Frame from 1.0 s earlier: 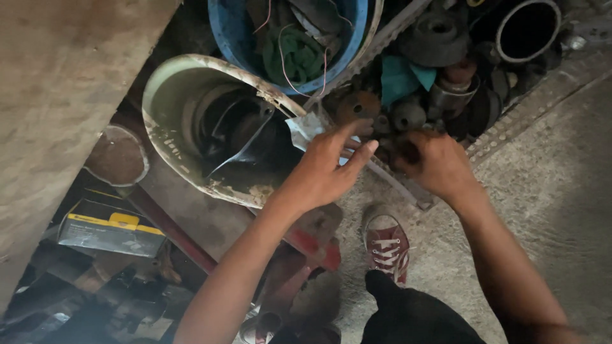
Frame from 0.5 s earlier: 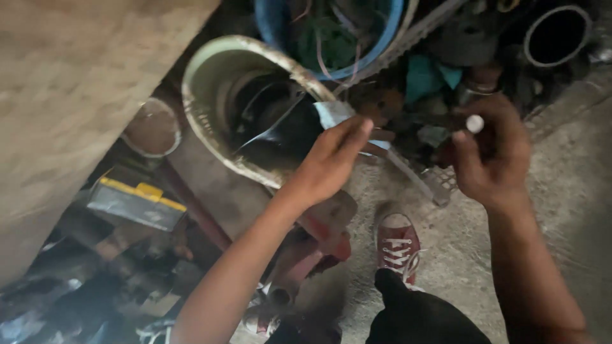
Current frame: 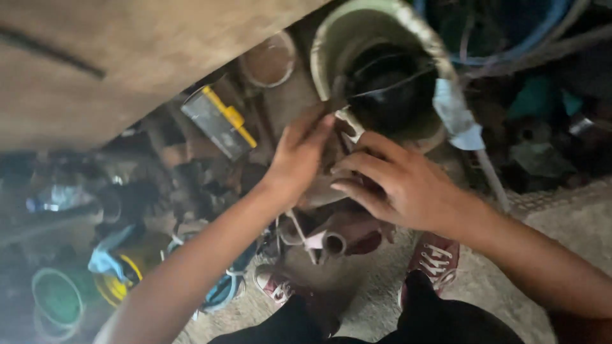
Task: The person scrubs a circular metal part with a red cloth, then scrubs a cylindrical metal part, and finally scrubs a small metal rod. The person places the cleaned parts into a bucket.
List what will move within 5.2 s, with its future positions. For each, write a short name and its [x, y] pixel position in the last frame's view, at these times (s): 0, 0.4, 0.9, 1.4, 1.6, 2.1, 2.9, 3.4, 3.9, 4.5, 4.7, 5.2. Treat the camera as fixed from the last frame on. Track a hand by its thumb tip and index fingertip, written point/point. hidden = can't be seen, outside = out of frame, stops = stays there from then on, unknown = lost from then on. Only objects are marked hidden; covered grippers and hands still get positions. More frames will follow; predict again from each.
red cloth: [401, 199] [227, 210] [191, 196] [198, 196] [224, 245] [235, 242] [215, 197] [219, 193] [249, 237] [241, 229] [243, 233] [251, 187]
small metal rod: [393, 173] [235, 180] [232, 225] [236, 226] [225, 210] [231, 205] [252, 223] [252, 218] [233, 203] [210, 211] [196, 217] [274, 211]
left hand: [332, 121]/[342, 124] [247, 194]/[262, 179] [219, 219]/[223, 195] [222, 224]/[235, 194] [216, 221]/[225, 184] [221, 218]/[227, 178] [230, 208]/[244, 190] [230, 206]/[254, 189] [207, 227]/[219, 186] [192, 210]/[217, 175] [177, 218]/[199, 180] [272, 201]/[306, 190]
right hand: [341, 195]/[341, 173] [251, 222]/[231, 203] [223, 214]/[201, 218] [224, 213]/[205, 212] [255, 269]/[229, 268] [261, 248]/[239, 253] [238, 209]/[223, 207] [242, 201]/[230, 197] [274, 249]/[264, 241] [240, 242]/[237, 231] [247, 250]/[244, 241] [246, 188]/[245, 182]

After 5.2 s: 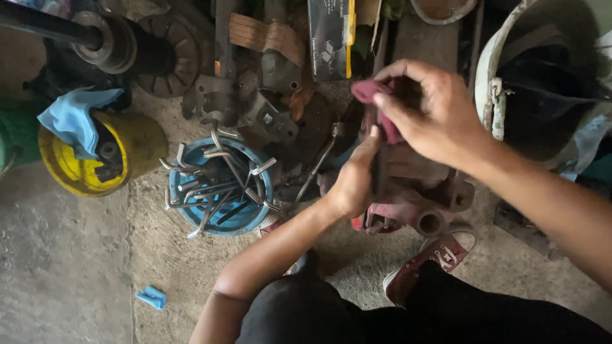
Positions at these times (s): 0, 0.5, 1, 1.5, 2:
red cloth: [381, 103] [426, 120] [499, 146] [581, 227] outside
small metal rod: [376, 143] [398, 144] [446, 140] [546, 169] outside
left hand: [369, 131]/[410, 137] [399, 156]/[411, 147] [412, 135]/[418, 112] [569, 160]/[589, 110] [447, 82]/[455, 60]
right hand: [379, 101]/[373, 94] [419, 138]/[418, 122] [489, 147]/[477, 151] [592, 221]/[577, 210] outside

